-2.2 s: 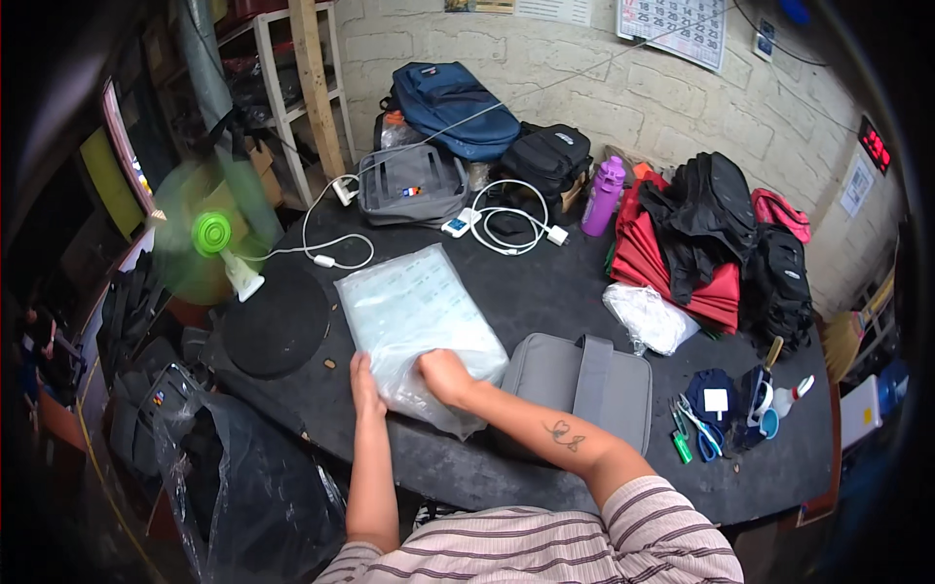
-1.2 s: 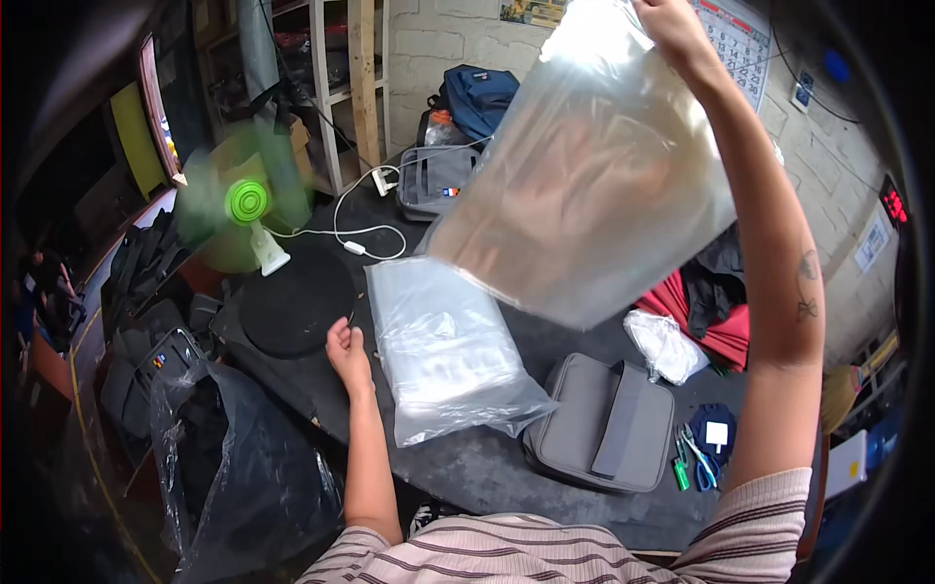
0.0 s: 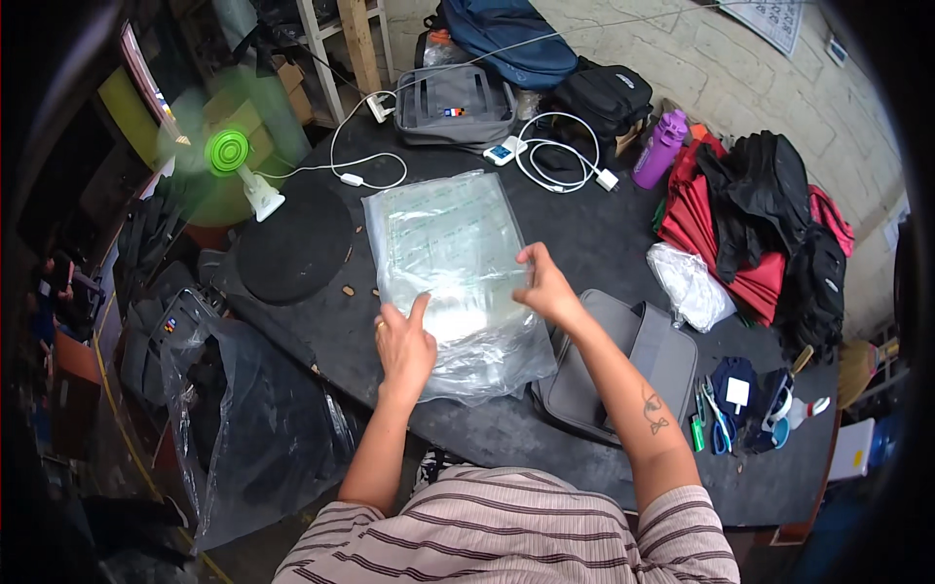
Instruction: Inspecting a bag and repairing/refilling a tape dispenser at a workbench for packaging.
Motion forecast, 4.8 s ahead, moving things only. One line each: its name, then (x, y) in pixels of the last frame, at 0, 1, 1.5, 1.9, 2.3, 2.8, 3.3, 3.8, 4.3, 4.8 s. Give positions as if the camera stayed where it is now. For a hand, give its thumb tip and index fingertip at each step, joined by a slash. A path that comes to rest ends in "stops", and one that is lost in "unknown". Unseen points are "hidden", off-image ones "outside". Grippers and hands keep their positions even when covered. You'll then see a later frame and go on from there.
single clear plastic bag: (450, 270) (449, 263) (442, 245) (450, 246) (442, 233) (452, 236) (444, 247) stops
left hand: (423, 331)/(426, 300) (425, 345)/(418, 294) (408, 306)/(395, 258) (426, 291)/(411, 238) (436, 296)/(410, 224) (425, 268)/(420, 234) (401, 269)/(408, 228) (437, 271)/(437, 277) (555, 333)/(564, 349) (554, 329)/(565, 343)
right hand: (515, 287)/(522, 261) (525, 294)/(523, 290) (495, 266)/(496, 250) (509, 258)/(504, 230) (496, 238)/(482, 239) (496, 229)/(502, 211) (509, 238)/(503, 230) (537, 219)/(537, 200) (533, 119)/(528, 111) (550, 79)/(545, 63)

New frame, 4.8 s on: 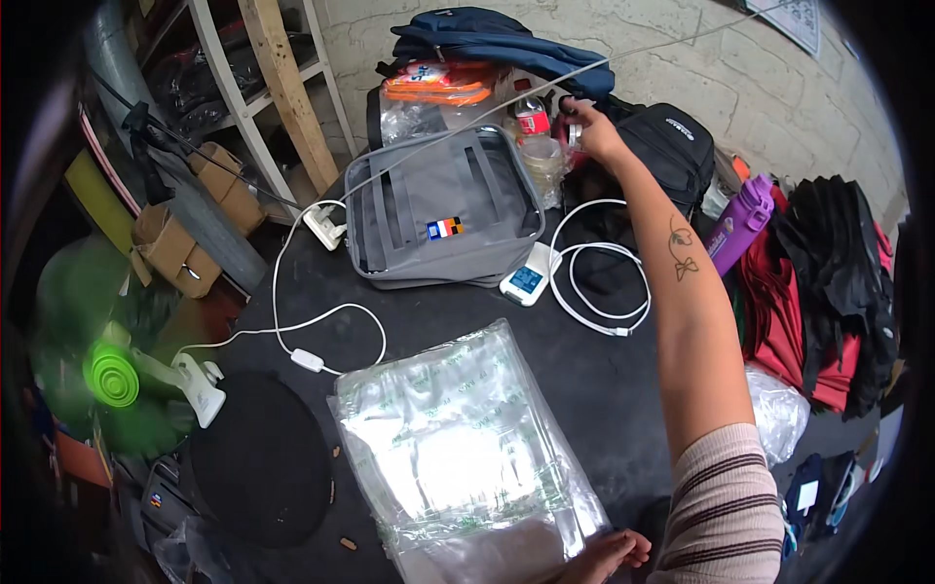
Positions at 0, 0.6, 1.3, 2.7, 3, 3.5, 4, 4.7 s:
roll of clear tape: (573, 131) (573, 131) (525, 109) outside hidden (799, 571) (781, 565) hidden
right hand: (567, 138)/(555, 113) (545, 166)/(541, 161) (530, 137)/(530, 129) unknown

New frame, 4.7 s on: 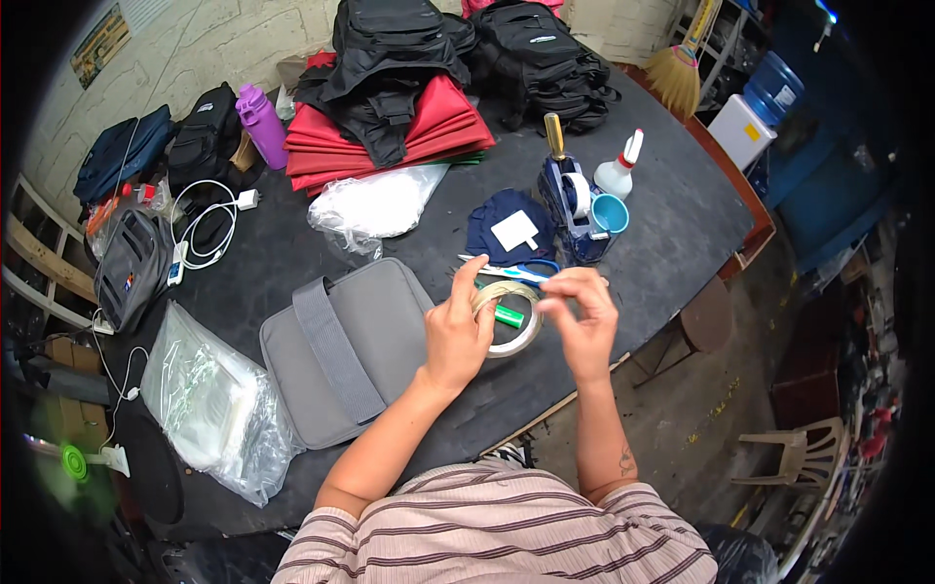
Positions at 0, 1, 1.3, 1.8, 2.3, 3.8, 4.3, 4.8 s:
roll of clear tape: (505, 318) (493, 314) (495, 320) (495, 324) (521, 355) (515, 365) stops
left hand: (489, 304)/(481, 259) (475, 287)/(478, 280) (483, 294)/(484, 281) (499, 308)/(485, 250) (525, 333)/(527, 317) (553, 185)/(570, 170) (532, 185)/(552, 156) (534, 180)/(553, 151)
right hand: (547, 296)/(552, 291) (609, 336)/(629, 309) (565, 297)/(565, 307) (516, 303)/(520, 305) (677, 318)/(715, 290) (633, 246)/(638, 243) (571, 203)/(581, 198) (575, 207)/(579, 192)

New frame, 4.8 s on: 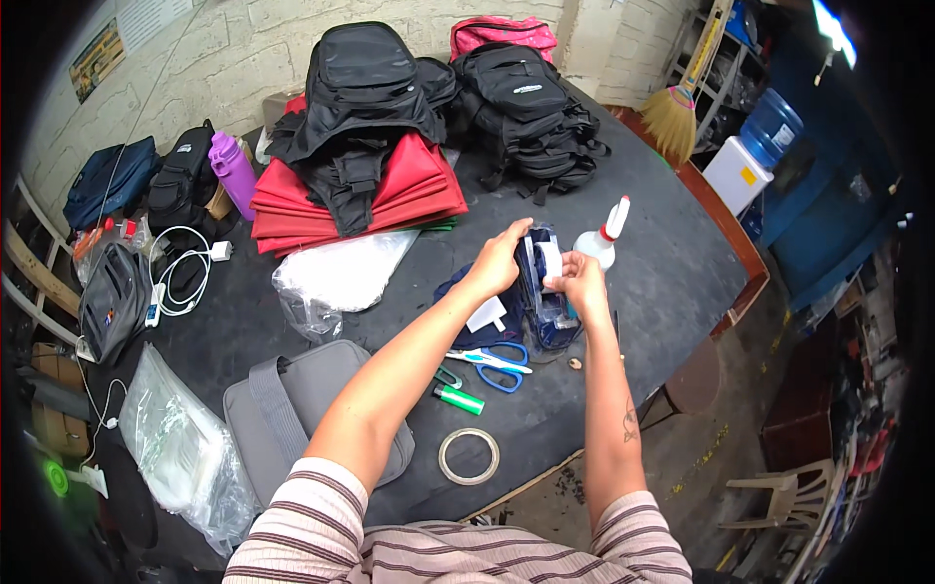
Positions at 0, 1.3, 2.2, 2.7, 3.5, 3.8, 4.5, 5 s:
blue dispenser spool with white ring: (546, 264) (572, 269) (548, 275) (556, 266) (538, 262) (529, 263) (521, 265) (564, 247)
empty white tape core: hidden hidden (529, 277) (545, 261) (521, 256) (509, 268) (501, 273) (506, 294)
left hand: (505, 254)/(528, 221) (533, 314)/(531, 311) (535, 271)/(532, 281) (557, 275)/(544, 280) (526, 242)/(515, 262) (500, 244)/(511, 257) (501, 240)/(517, 243) (480, 254)/(483, 268)
right hand: (548, 284)/(554, 267) (571, 288)/(581, 263) (565, 284)/(561, 275) (558, 285)/(557, 278) (541, 283)/(545, 280) (526, 287)/(530, 281) (524, 289)/(529, 284) (554, 263)/(553, 272)

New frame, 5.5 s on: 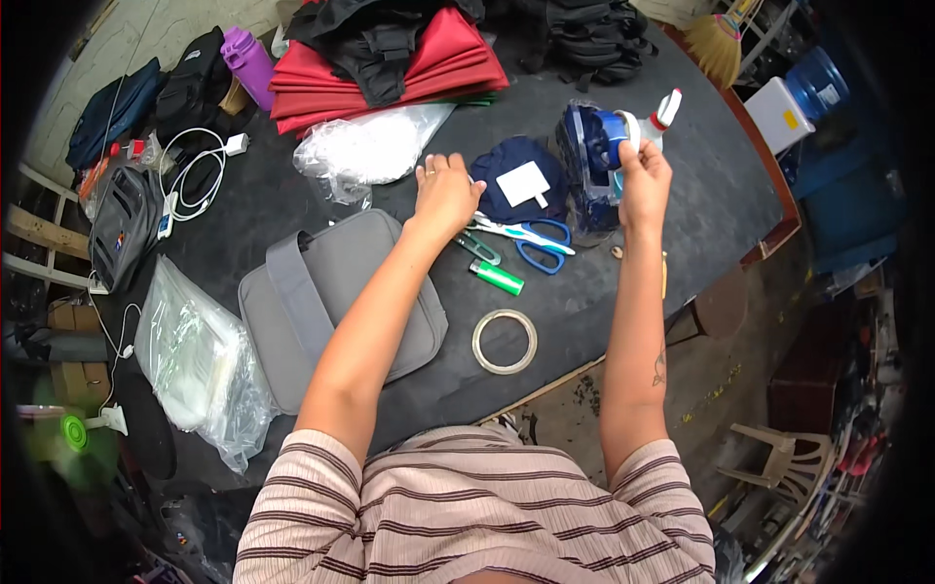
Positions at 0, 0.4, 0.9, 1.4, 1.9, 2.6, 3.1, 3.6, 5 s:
roll of clear tape: (504, 342) (505, 344) (506, 251) (523, 231) (497, 217) (513, 231) (523, 232) (522, 221) (519, 195)
blue dispenser spool with white ring: (615, 136) (612, 143) (616, 149) (604, 150) stops
empty white tape core: (493, 183) (445, 197) stops
left hand: (479, 186)/(459, 169) (501, 378)/(537, 329) (486, 223)/(509, 205) (522, 251)/(529, 184) (498, 190)/(516, 188) (474, 220)/(503, 225) (503, 256)/(512, 194) (515, 245)/(492, 195) (530, 210)/(518, 199)

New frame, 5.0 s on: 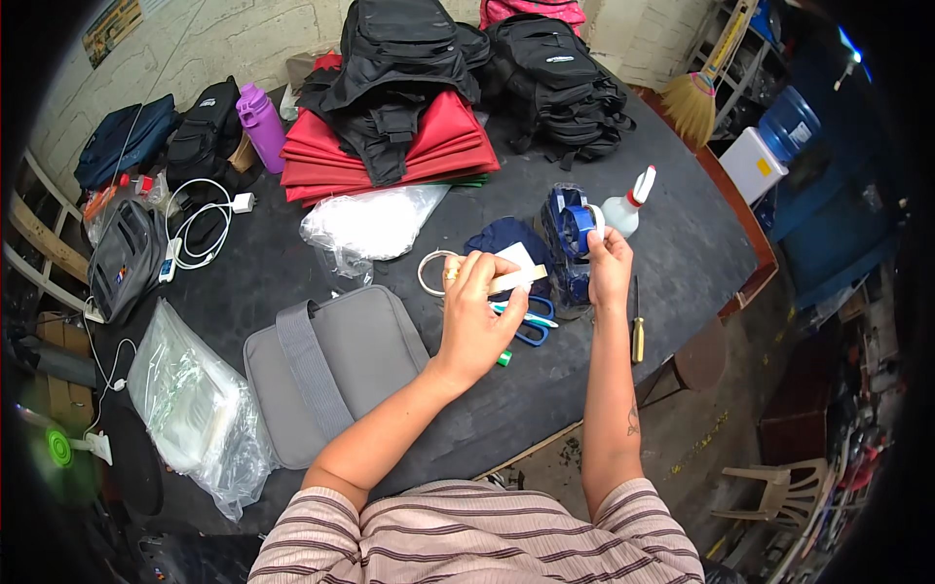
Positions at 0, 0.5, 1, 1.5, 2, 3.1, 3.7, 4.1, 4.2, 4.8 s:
roll of clear tape: (513, 279) (522, 294) (509, 277) (502, 263) (501, 255) (558, 230) (560, 232) (569, 231) (567, 230) (577, 228)
left hand: (521, 289)/(511, 280) (507, 269)/(514, 265) (493, 252)/(505, 264) (495, 259)/(507, 264) (489, 267)/(506, 264) (543, 204)/(552, 196) (550, 205)/(565, 201) (564, 201)/(563, 204) (563, 200)/(562, 205) (597, 199)/(586, 202)

